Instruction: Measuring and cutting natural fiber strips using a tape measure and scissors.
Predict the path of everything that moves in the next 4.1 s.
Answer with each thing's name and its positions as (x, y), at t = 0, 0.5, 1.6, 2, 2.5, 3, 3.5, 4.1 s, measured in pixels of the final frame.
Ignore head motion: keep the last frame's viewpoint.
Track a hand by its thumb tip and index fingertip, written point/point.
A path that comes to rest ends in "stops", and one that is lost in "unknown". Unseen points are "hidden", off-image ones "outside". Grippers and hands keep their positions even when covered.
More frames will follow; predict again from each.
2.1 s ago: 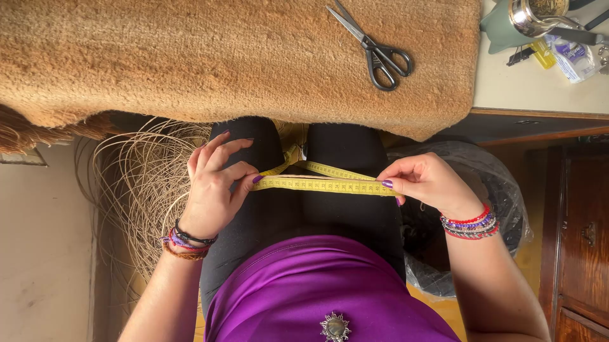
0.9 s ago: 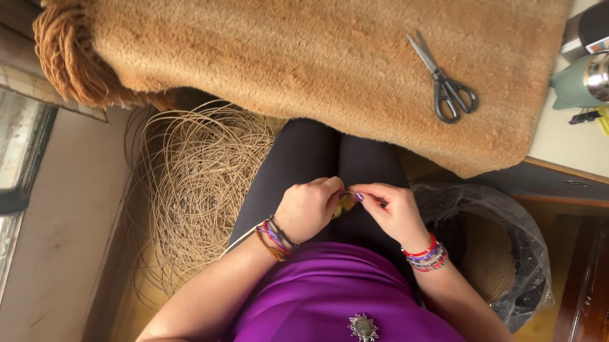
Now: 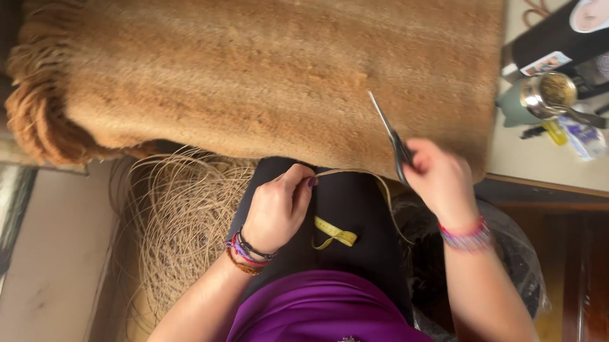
black-handled scissors: (395, 143) (344, 245) (364, 161) (365, 137) stops
long tan fiber strips: (331, 172) (331, 227) (320, 215) (325, 202) (330, 196) (333, 207) (317, 205) (369, 255)
left hand: (308, 184)/(313, 180) (318, 232)/(323, 243) (310, 232)/(311, 248) (320, 219)/(323, 228) (329, 202)/(329, 194) (338, 209)/(342, 198) (262, 175)/(271, 166) (377, 271)/(377, 220)
right hand: (397, 170)/(402, 147) (341, 283)/(332, 247) (365, 189)/(367, 175) (344, 206)/(333, 201) (339, 209)/(327, 206) (337, 212)/(325, 211) (365, 227)/(355, 231) (374, 254)/(376, 258)

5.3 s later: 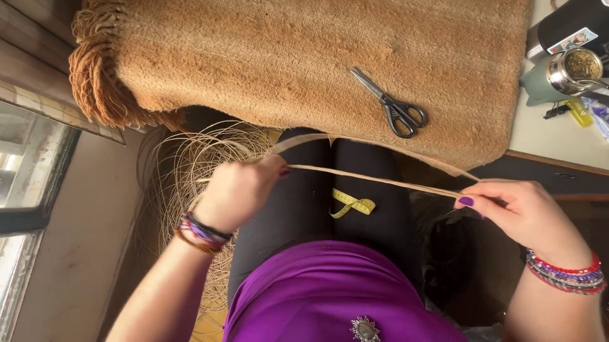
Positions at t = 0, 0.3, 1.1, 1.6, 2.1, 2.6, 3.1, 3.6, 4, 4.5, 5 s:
long tan fiber strips: (371, 179) (390, 204) (393, 203) (377, 200) (362, 180) (367, 179) (374, 190) (373, 196) (349, 188) (353, 187) (346, 202)
left hand: (278, 169)/(277, 168) (391, 233)/(393, 177) (380, 207)/(377, 210) (362, 221)/(361, 164) (288, 181)/(286, 181) (297, 181)/(298, 183) (344, 193)/(351, 191) (375, 205)/(375, 185) (302, 190)/(305, 186) (301, 184)/(305, 186) (329, 206)/(331, 172)
right hand: (470, 201)/(458, 201) (402, 208)/(401, 211) (407, 203)/(398, 205) (415, 209)/(405, 211) (449, 199)/(437, 204) (444, 192)/(432, 197) (401, 195)/(393, 193) (376, 199)/(370, 201) (402, 196)/(394, 196) (400, 194)/(393, 196) (379, 203)/(375, 209)

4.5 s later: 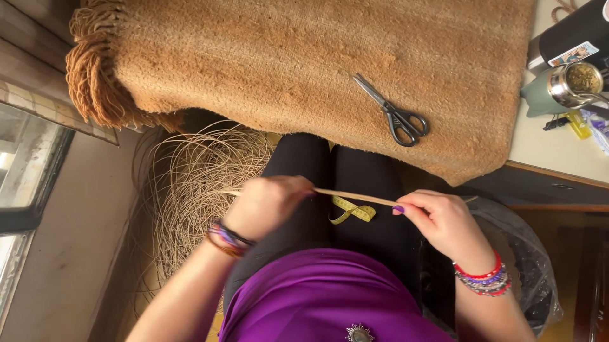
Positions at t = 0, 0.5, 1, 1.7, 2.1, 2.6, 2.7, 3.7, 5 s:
black-handled scissors: (391, 110) (391, 110) (390, 110) (372, 207) (367, 203) (396, 128) (400, 119) (397, 113) (397, 113)
long tan fiber strips: (354, 196) (347, 211) (345, 178) (334, 175) (348, 193) (345, 180) (346, 181) (363, 154) (384, 188)
left hand: (302, 192)/(306, 194) (330, 215)/(332, 180) (339, 186)/(339, 197) (328, 183)/(329, 196) (342, 201)/(343, 220) (341, 189)/(348, 205) (343, 190)/(351, 205) (361, 160)/(375, 162) (342, 198)/(355, 191)
right hand: (401, 205)/(394, 206) (380, 213)/(376, 219) (406, 136)/(409, 107) (372, 248)/(365, 224) (358, 233)/(359, 219) (404, 161)/(409, 131) (414, 143)/(412, 119) (363, 176)/(353, 180) (417, 198)/(421, 204)

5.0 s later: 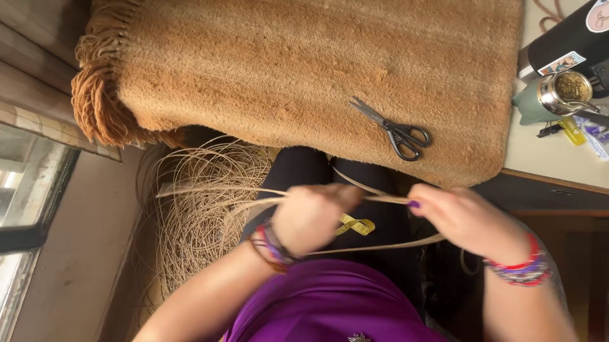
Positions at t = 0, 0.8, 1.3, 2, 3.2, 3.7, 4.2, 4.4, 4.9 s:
long tan fiber strips: (381, 199) (383, 193) (393, 207) (383, 200) (377, 199) (378, 209) (366, 208) (374, 198) (369, 210)
left hand: (340, 209)/(352, 202) (309, 194)/(309, 192) (356, 216)/(373, 211) (325, 202)/(334, 199) (327, 205)/(335, 203) (370, 217)/(360, 217) (368, 233)/(369, 185) (326, 205)/(346, 197) (373, 219)/(380, 188)
right hand: (414, 207)/(418, 213) (455, 213)/(456, 216) (422, 218)/(430, 221) (434, 214)/(439, 219) (424, 209)/(422, 214) (389, 216)/(397, 218) (385, 218)/(396, 220) (411, 209)/(411, 212) (380, 213)/(365, 206)

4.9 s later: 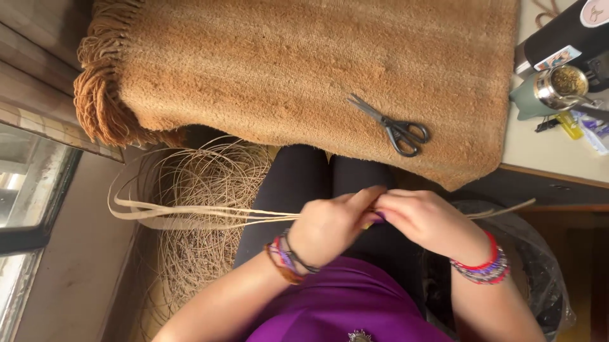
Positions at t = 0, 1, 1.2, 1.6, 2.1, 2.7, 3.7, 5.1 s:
black-handled scissors: (390, 124) (390, 124) (389, 123) (406, 140) (379, 209) (383, 196) (396, 110) (396, 110)
long tan fiber strips: (371, 211) (371, 197) (362, 188) (335, 177) (356, 200) (349, 191) (332, 159) (371, 200)
left hand: (375, 220)/(381, 189) (360, 208)/(363, 204) (351, 199)/(350, 209) (325, 187)/(327, 200) (344, 209)/(340, 220) (342, 203)/(340, 224) (333, 164)/(351, 161) (343, 206)/(351, 198)
right hand: (382, 214)/(367, 207) (381, 188)/(379, 188) (408, 146)/(406, 121) (413, 163)/(420, 140) (379, 250)/(364, 224) (379, 227)/(380, 226) (350, 197)/(349, 197) (383, 207)/(397, 212)

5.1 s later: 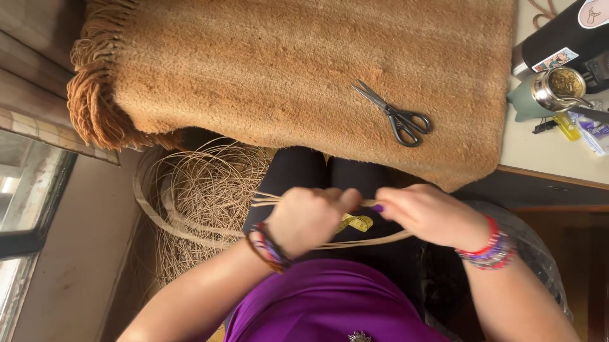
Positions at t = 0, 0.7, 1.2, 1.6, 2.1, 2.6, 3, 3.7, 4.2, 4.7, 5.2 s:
long tan fiber strips: (368, 203) (392, 226) (377, 213) (385, 207) (389, 219) (382, 227) (372, 200) (373, 205) (371, 211) (373, 217) (363, 219)
left hand: (341, 210)/(349, 202) (403, 233)/(397, 198) (334, 230)/(330, 195) (299, 207)/(302, 204) (358, 226)/(362, 223) (386, 243)/(378, 212) (277, 199)/(280, 197) (286, 201)/(279, 195) (310, 215)/(318, 210) (353, 225)/(353, 221) (365, 244)/(363, 199)
right hand: (381, 211)/(394, 216) (400, 227)/(410, 235) (440, 229)/(451, 237) (468, 229)/(485, 238) (421, 229)/(437, 234) (399, 234)/(413, 238) (459, 224)/(466, 232) (467, 228)/(473, 235) (425, 225)/(436, 231) (396, 225)/(375, 211) (375, 227)/(386, 228)

